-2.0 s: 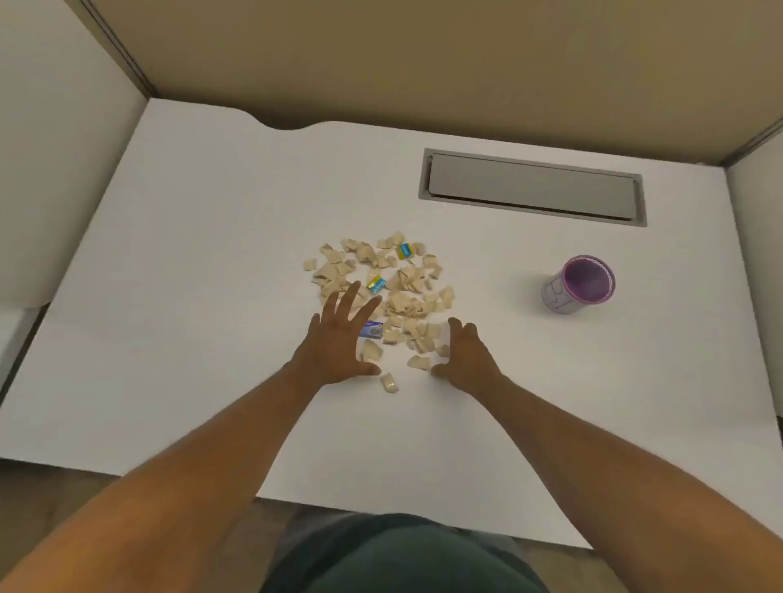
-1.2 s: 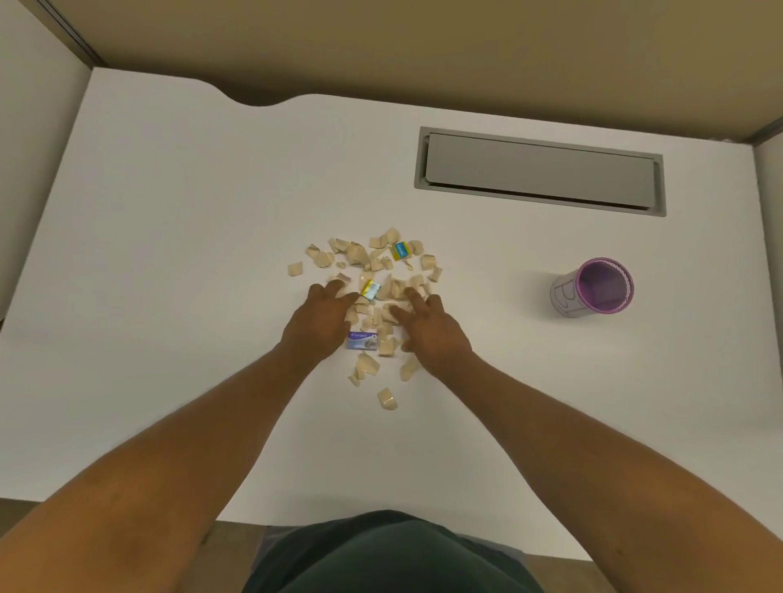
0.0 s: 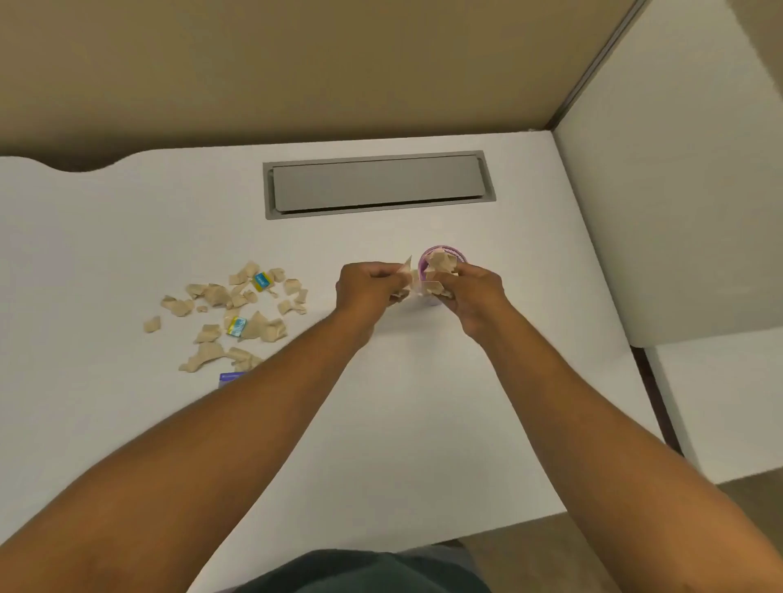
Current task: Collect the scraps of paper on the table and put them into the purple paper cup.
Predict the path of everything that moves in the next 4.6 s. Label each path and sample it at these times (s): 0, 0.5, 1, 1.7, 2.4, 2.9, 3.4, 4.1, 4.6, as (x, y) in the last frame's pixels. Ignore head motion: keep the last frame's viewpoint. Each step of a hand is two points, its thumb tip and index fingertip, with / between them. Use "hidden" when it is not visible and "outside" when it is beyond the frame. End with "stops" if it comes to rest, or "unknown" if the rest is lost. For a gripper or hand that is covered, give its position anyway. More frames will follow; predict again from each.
bunch of beige paper scraps: (426, 275) (461, 270) (453, 272) (445, 280) stops
bunch of beige paper scraps: (259, 329) (259, 329) (259, 329) (259, 329) (259, 329) (259, 329) (259, 329) (265, 345) (277, 352)
left hand: (410, 280)/(405, 274) (441, 251)/(441, 261) (435, 261)/(436, 261) (410, 268)/(418, 263) (390, 285)/(398, 279) (376, 301)/(386, 295) (267, 362)/(231, 315) (223, 355)/(233, 339) (236, 352)/(239, 336)
right hand: (428, 277)/(432, 266) (469, 254)/(456, 260) (464, 276)/(469, 261) (475, 260)/(463, 243) (485, 236)/(483, 235) (442, 266)/(435, 265) (307, 336)/(308, 297) (286, 377)/(278, 344) (305, 357)/(296, 364)

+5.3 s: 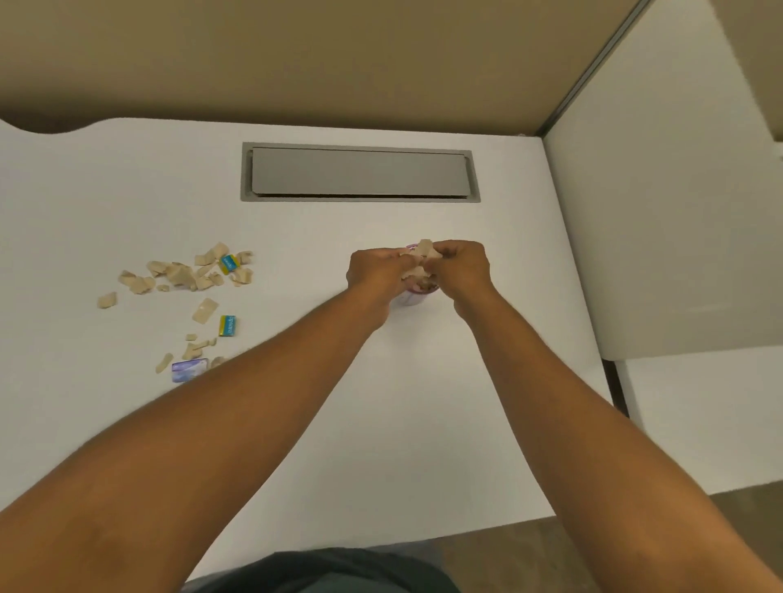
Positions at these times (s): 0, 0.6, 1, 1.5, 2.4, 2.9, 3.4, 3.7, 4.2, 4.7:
purple and white paper scrap: (188, 369) (188, 369) (188, 369) (188, 369) (203, 374) (197, 372) (307, 301) (397, 265) (409, 252) (424, 272)
blue and yellow paper scrap: (228, 325) (228, 325) (228, 325) (228, 325) (232, 347) (237, 345) (358, 289) (428, 254) hidden hidden
left hand: (418, 265)/(411, 261) (405, 230)/(410, 252) (288, 293)/(299, 294) (225, 413)/(176, 363) (196, 380)/(204, 365) (215, 384)/(205, 371) (316, 313)/(306, 304) (405, 277)/(391, 269) (412, 260)/(405, 250) (418, 271)/(412, 269)
right hand: (428, 270)/(421, 257) (440, 262)/(438, 250) (379, 321)/(376, 309) (256, 404)/(246, 359) (235, 371)/(230, 366) (238, 365)/(239, 365) (339, 310)/(342, 305) (410, 267)/(416, 273) (427, 282)/(430, 266) (457, 274)/(451, 271)

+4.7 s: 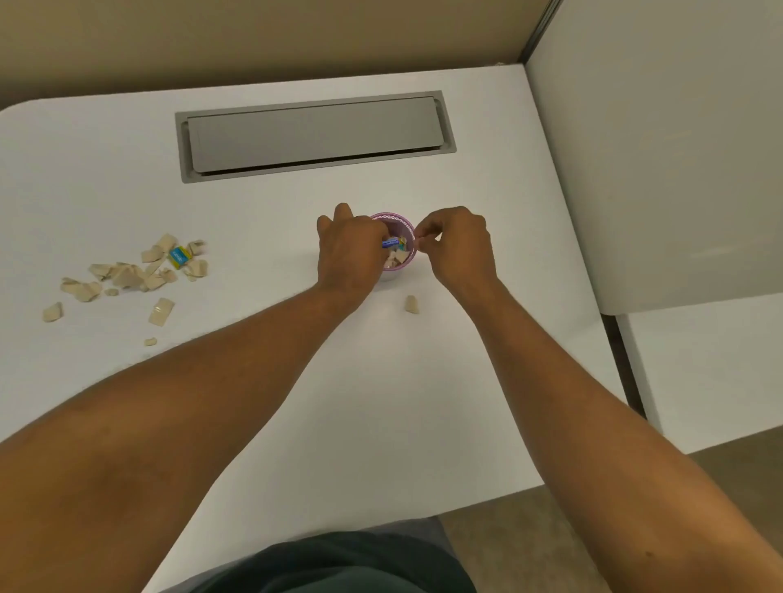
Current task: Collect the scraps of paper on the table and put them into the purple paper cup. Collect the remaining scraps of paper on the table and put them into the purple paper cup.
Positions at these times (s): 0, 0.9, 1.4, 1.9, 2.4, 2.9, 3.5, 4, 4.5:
left hand: (385, 243)/(379, 240) (353, 293)/(352, 280) (328, 304)/(326, 313) (333, 284)/(331, 289) (384, 249)/(383, 247) (344, 274)/(357, 257) (127, 393)/(118, 365) (131, 402)/(120, 364) (124, 401)/(113, 360)
right hand: (427, 241)/(420, 239) (403, 299)/(395, 286) (387, 263)/(383, 261) (413, 216)/(400, 219) (415, 303)/(402, 301) (386, 350)/(387, 318) (223, 458)/(209, 384) (153, 376)/(163, 361) (148, 327)/(141, 287)

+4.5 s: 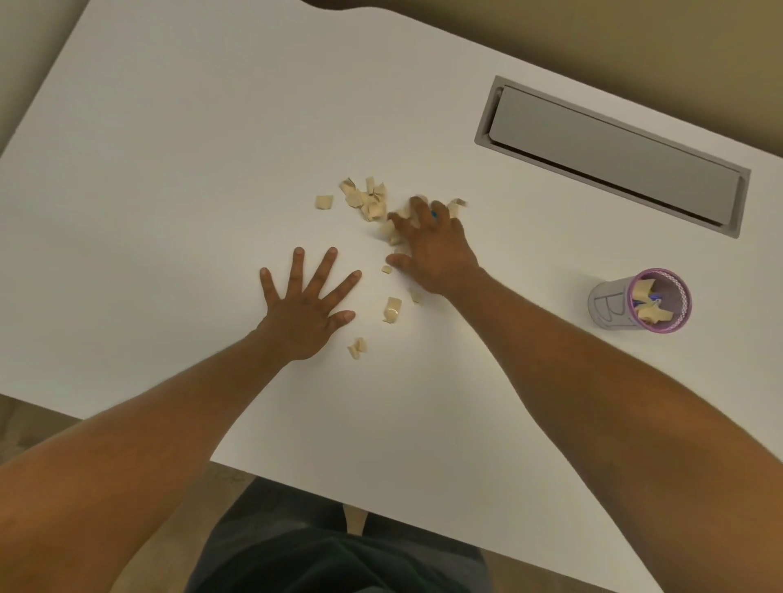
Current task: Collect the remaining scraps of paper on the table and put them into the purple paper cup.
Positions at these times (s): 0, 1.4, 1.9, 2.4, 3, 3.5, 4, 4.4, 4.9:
blue and yellow paper scrap: (434, 214) hidden (652, 318) stops
left hand: (350, 310)/(352, 268) (497, 391)/(523, 325) (499, 390)/(525, 324) (498, 376)/(505, 343) (376, 292)/(383, 254) (382, 278)/(395, 265) (373, 285)/(377, 285) (438, 288)/(446, 276) (655, 306)/(663, 294)
right hand: (393, 256)/(400, 218) (663, 303)/(656, 293) (682, 317)/(669, 302) (588, 318)/(585, 305) (388, 350)/(380, 331) (391, 324)/(420, 271) (429, 319)/(418, 316) (487, 304)/(489, 295) (700, 328)/(689, 305)

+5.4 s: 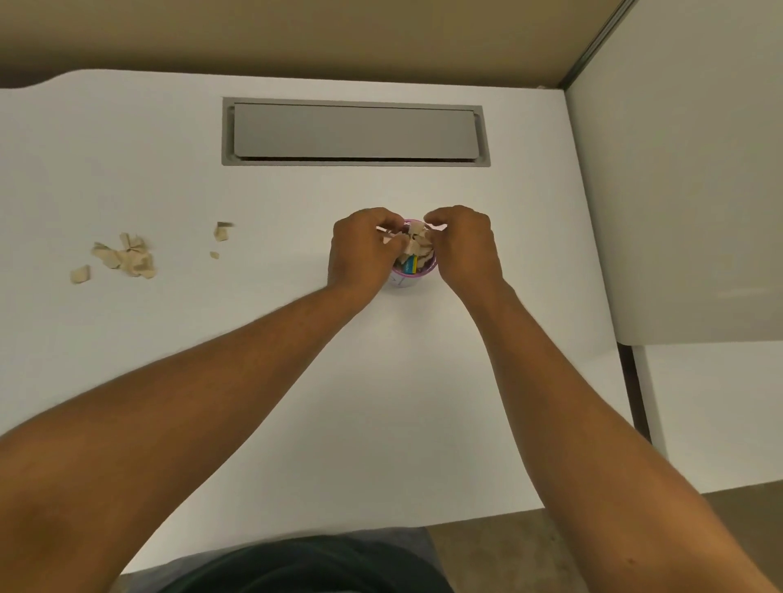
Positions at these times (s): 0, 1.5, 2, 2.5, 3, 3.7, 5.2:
bunch of beige paper scraps: (127, 257) (130, 258) (185, 300) (165, 309) (154, 310) (192, 295) (410, 245)
left hand: (399, 238)/(398, 228) (160, 284)/(130, 244) (169, 304)/(181, 299) (158, 317)/(166, 307) (156, 315)/(155, 308) (197, 299)/(197, 290) (391, 241)/(401, 221)
right hand: (436, 232)/(430, 223) (223, 327)/(227, 302) (205, 287)/(201, 258) (251, 311)/(260, 274) (184, 316)/(206, 274) (240, 312)/(230, 306) (447, 250)/(427, 235)

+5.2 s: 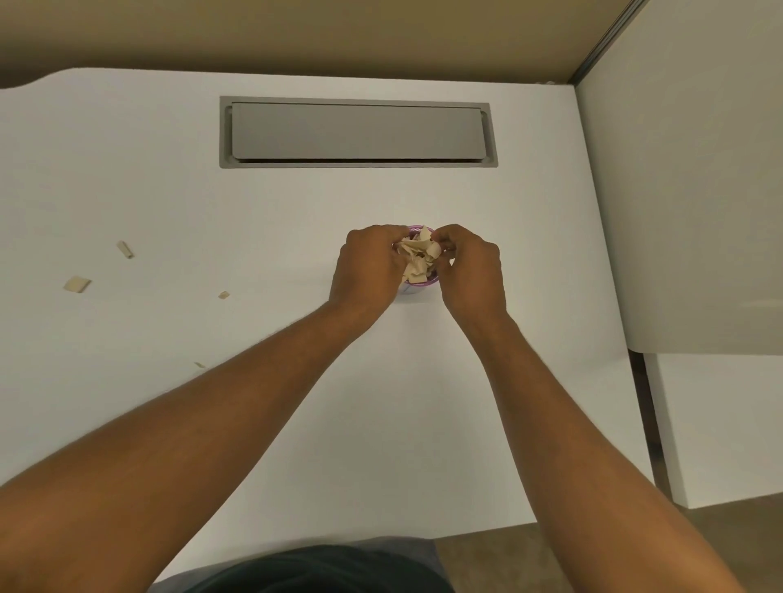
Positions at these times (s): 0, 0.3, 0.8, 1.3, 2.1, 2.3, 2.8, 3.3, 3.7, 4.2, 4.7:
left hand: (396, 250)/(407, 228) (403, 255)/(404, 234) (405, 256)/(398, 251) (350, 286)/(355, 271) (147, 370)/(143, 351) (136, 368)/(137, 351) (93, 313)/(75, 282) (70, 288)/(86, 271) (121, 254)/(124, 237) (129, 269)/(125, 268) (116, 252)/(124, 250)
right hand: (455, 259)/(434, 242) (439, 260)/(436, 235) (420, 262)/(416, 259) (401, 283)/(398, 271) (199, 369)/(202, 361) (200, 361)/(203, 365) (237, 298)/(230, 299) (209, 288)/(199, 297) (240, 311)/(214, 292) (239, 306)/(218, 308) (234, 302)/(230, 294)

